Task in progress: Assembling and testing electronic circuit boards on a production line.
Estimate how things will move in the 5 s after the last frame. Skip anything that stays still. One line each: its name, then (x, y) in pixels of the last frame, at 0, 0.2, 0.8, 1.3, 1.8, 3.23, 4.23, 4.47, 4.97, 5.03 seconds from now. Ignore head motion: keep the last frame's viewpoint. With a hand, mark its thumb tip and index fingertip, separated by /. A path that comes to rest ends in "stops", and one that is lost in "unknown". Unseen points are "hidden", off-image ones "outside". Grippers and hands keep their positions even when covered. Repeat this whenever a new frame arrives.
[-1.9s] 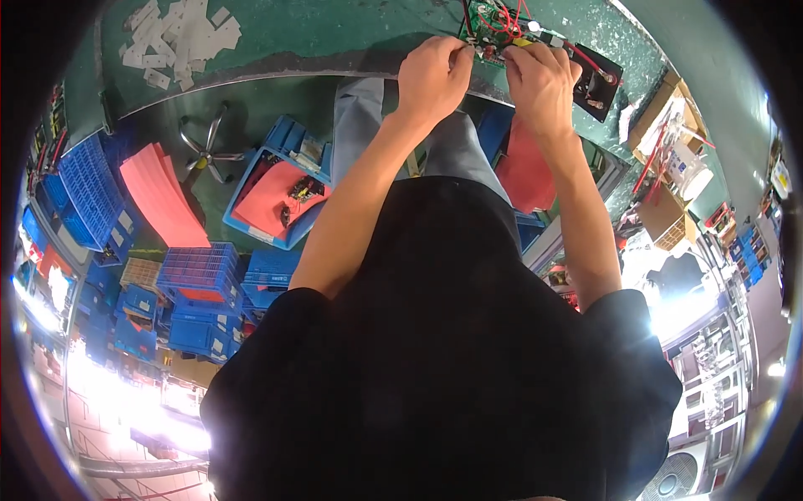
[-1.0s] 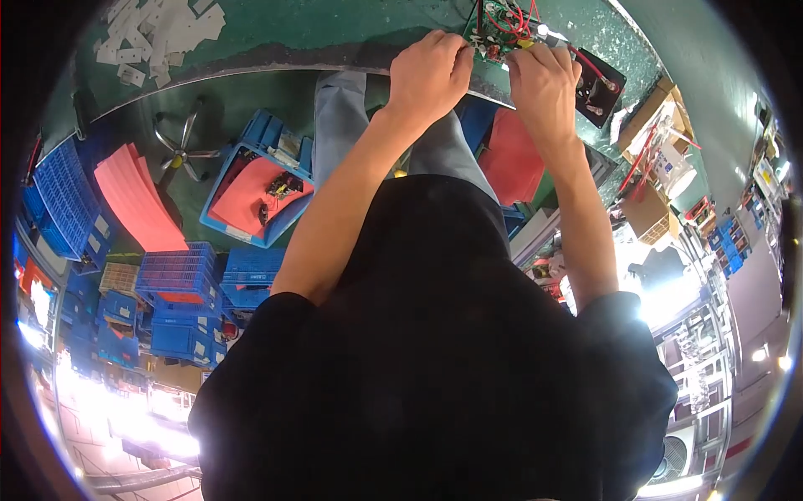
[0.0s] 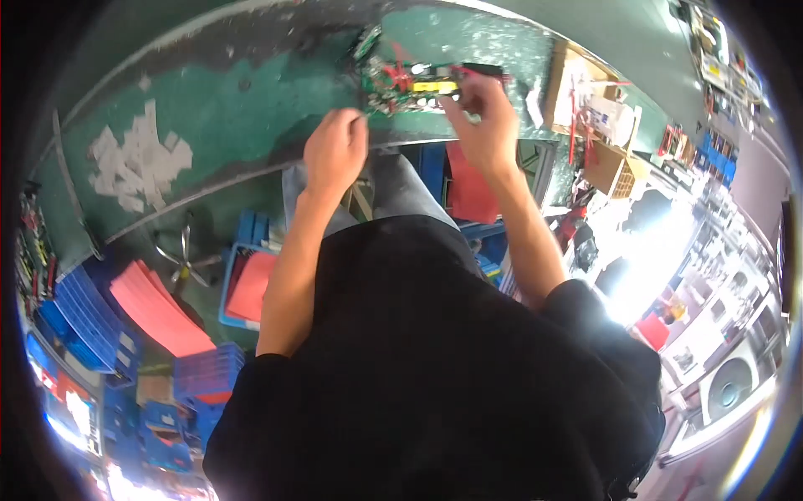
white and pink glue tube: (534, 106) (534, 106) (533, 120) (509, 154) (494, 113) (448, 106) (508, 108) (570, 123) (442, 108) (440, 107)
left hand: (366, 117)/(362, 115) (379, 111)/(373, 105) (514, 125)/(497, 117) (489, 138)/(486, 144) (408, 136)/(416, 102) (411, 145)/(422, 115) (406, 148)/(420, 115) (398, 153)/(411, 116) (406, 146)/(413, 112) (406, 146)/(414, 112)
right hand: (459, 101)/(479, 89) (547, 124)/(545, 125) (532, 128)/(528, 124) (516, 179)/(503, 133) (479, 100)/(476, 95) (433, 98)/(437, 89) (486, 93)/(479, 89) (553, 99)/(545, 97) (431, 99)/(433, 91) (426, 101)/(430, 92)

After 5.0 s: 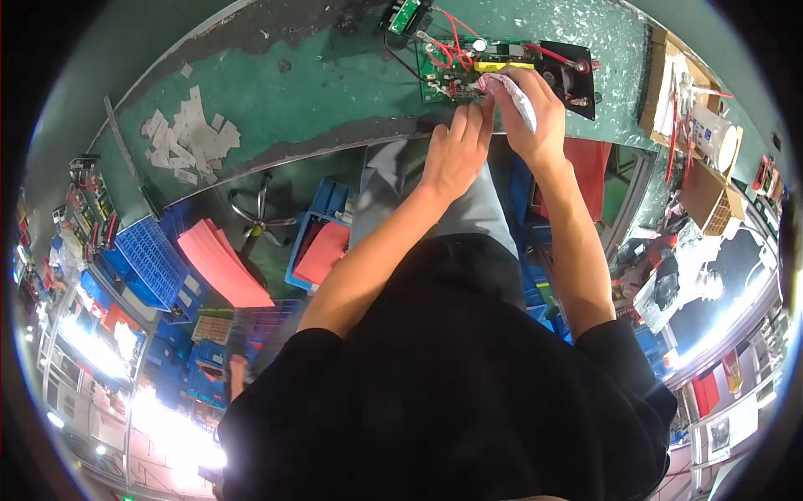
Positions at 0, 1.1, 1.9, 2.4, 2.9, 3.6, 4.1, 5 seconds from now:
green circuit board with two black end panels: (498, 65) (498, 65) (474, 57) (495, 45) (507, 52) (490, 59) (526, 61) (529, 49)
white and pink glue tube: (514, 95) (528, 108) (622, 82) stops
long red-handled brush: (674, 139) (674, 139) (674, 139) (674, 139) (707, 147) (691, 143) (704, 125) (612, 35)
left hand: (480, 137)/(489, 99) (480, 142)/(491, 106) (552, 88)/(571, 89) outside outside (476, 23)/(473, 15) (504, 23)/outside (495, 20)/outside
right hand: (498, 87)/(502, 77) (509, 93)/(508, 85) (615, 89)/(616, 96) (655, 152)/(653, 150) (710, 155)/(707, 152) (688, 145)/(685, 148) (716, 158)/(710, 152) (635, 38)/(632, 33)

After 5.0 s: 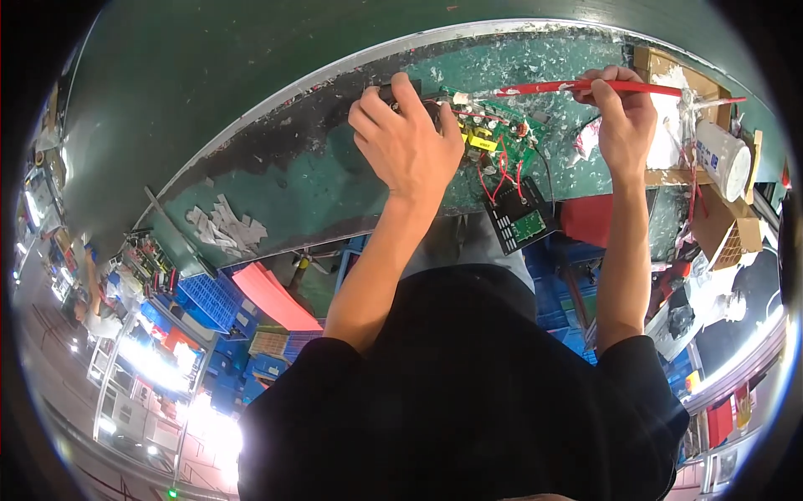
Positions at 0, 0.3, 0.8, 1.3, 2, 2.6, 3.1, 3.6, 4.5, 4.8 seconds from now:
long red-handled brush: (571, 88) (574, 81) (579, 86) (580, 89) (596, 96) (598, 99) (602, 101) (607, 110) (603, 107) (597, 107)
right hand: (602, 80)/(601, 71) (611, 74)/(607, 67) (615, 77)/(610, 68) (619, 82)/(614, 73) (631, 87)/(624, 80) (632, 91)/(626, 84) (639, 97)/(634, 88) (639, 103)/(635, 95) (639, 104)/(636, 95) (631, 102)/(628, 93)

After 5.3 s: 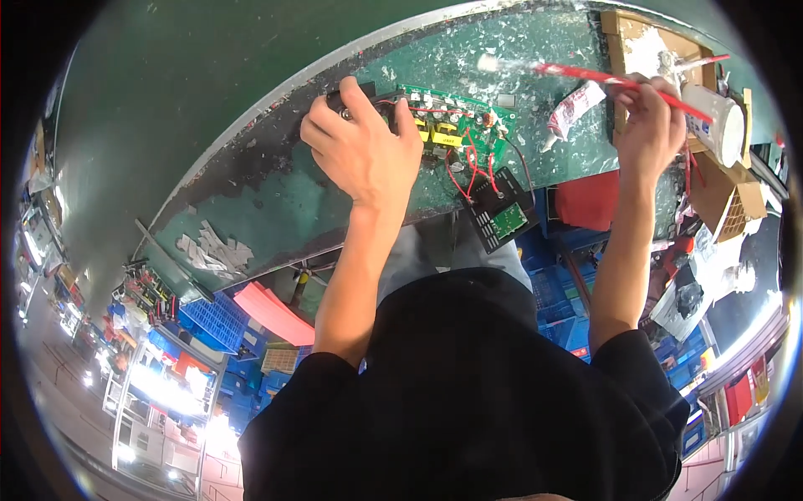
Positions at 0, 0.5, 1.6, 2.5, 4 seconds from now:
green circuit board with two black end panels: (439, 133) (425, 131) (429, 159) (272, 354) (369, 321)
long red-handled brush: (597, 76) (683, 142) hidden hidden hidden
left hand: (400, 105)/(351, 81) (370, 112)/(314, 99) (369, 183)/(348, 179) (518, 314)/(526, 316) (370, 338)/(371, 332)
right hand: (649, 87)/(645, 79) (679, 172)/(675, 162) (377, 117)/(364, 137) (290, 304)/(284, 287) (305, 280)/(310, 272)

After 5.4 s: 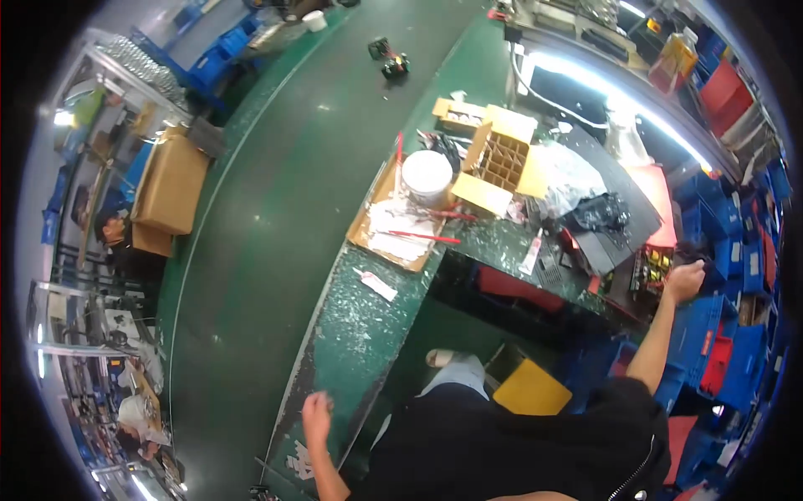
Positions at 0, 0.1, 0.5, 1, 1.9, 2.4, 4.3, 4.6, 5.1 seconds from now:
black cloth: (693, 257) (674, 247) (387, 298) (333, 421) (373, 344) (524, 254) (520, 213) hidden hidden
green circuit board with silver and black end panels: (391, 63) (391, 63) (391, 63) (391, 63) (391, 63) (391, 63) (298, 268) (334, 383) (339, 377)
left hand: (325, 394)/(329, 395) (362, 356)/(365, 356) (418, 311)/(403, 286) (365, 410)/(359, 401) (388, 332)/(375, 320) (397, 317)/(398, 310) (328, 398)/(335, 398) (341, 398)/(335, 390) (376, 370)/(335, 358)
right hand: (701, 260)/(694, 267) (669, 261)/(669, 263) (407, 288)/(387, 276) (336, 418)/(348, 405) (392, 343)/(382, 337) (532, 236)/(531, 237) (336, 243)/(343, 247) (361, 333)/(361, 332) (368, 359)/(335, 350)

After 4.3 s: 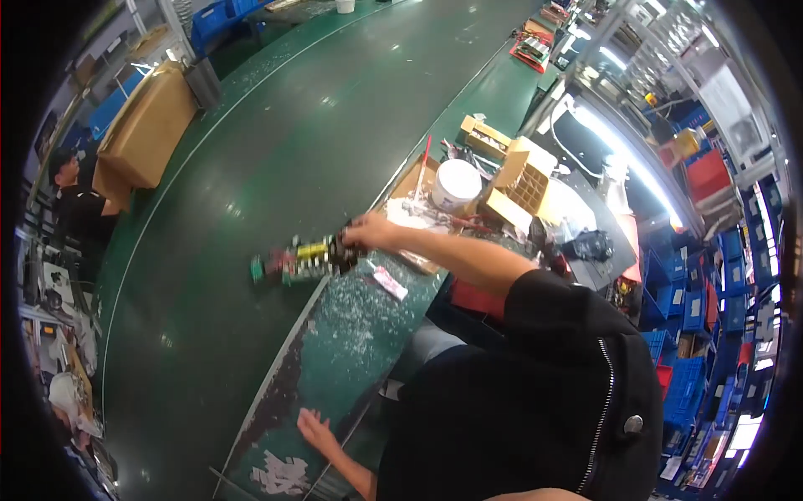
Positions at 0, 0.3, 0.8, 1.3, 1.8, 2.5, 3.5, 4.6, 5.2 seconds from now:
green circuit board with silver and black end panels: (310, 257) (328, 402) (334, 393) (338, 384) (340, 384) (343, 376) stops
left hand: (306, 411)/(308, 410) (325, 411)/(316, 402) (364, 380)/(319, 366) (356, 379)/(324, 362) (356, 380)/(324, 366) (357, 379)/(326, 365) (338, 415)/(332, 416) (365, 390)/(356, 384) (361, 397)/(360, 395)
right hand: (345, 236)/(350, 242) (357, 339)/(353, 337) (358, 367)/(323, 357) (365, 371)/(328, 358) (366, 367)/(329, 358) (365, 359)/(329, 358) (438, 296)/(440, 298) (374, 383)/(369, 378) (370, 393)/(363, 391)

